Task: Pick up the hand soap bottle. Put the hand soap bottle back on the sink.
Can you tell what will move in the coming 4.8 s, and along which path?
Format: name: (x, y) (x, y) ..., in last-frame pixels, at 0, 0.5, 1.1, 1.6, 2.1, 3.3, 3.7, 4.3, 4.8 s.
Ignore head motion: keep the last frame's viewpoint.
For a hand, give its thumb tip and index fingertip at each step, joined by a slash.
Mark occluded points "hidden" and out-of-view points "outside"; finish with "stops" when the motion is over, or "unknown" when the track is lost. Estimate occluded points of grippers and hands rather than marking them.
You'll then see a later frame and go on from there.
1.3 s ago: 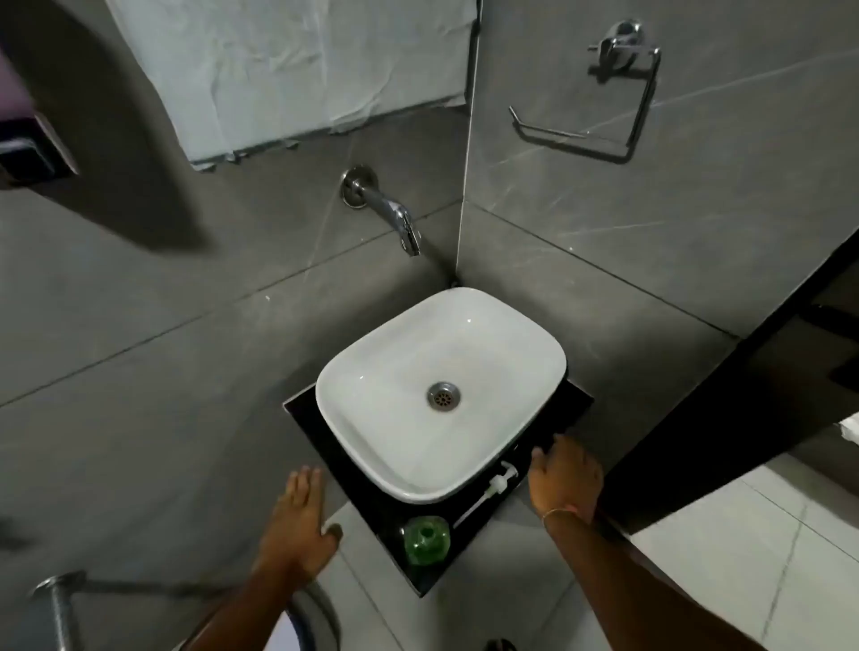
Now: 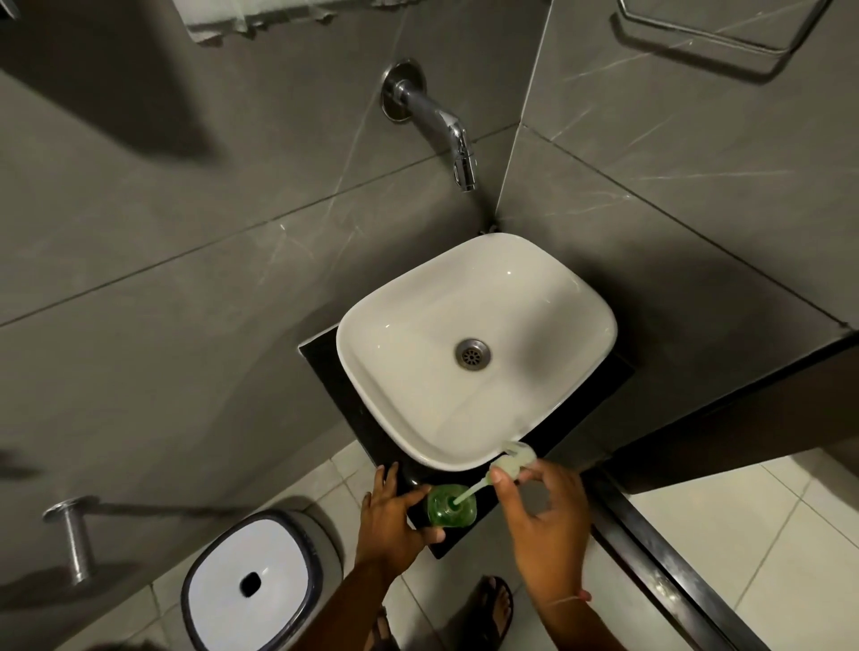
white soap pump with tube: (505, 467) (454, 505) (450, 499) (452, 501) stops
right hand: (493, 473)/(515, 487) (447, 516)/(461, 500) (444, 515)/(451, 486) (439, 518)/(455, 492) (442, 517)/(457, 501) (429, 516)/(455, 485) (437, 518)/(453, 485) (434, 514)/(463, 500) (437, 519)/(449, 486)

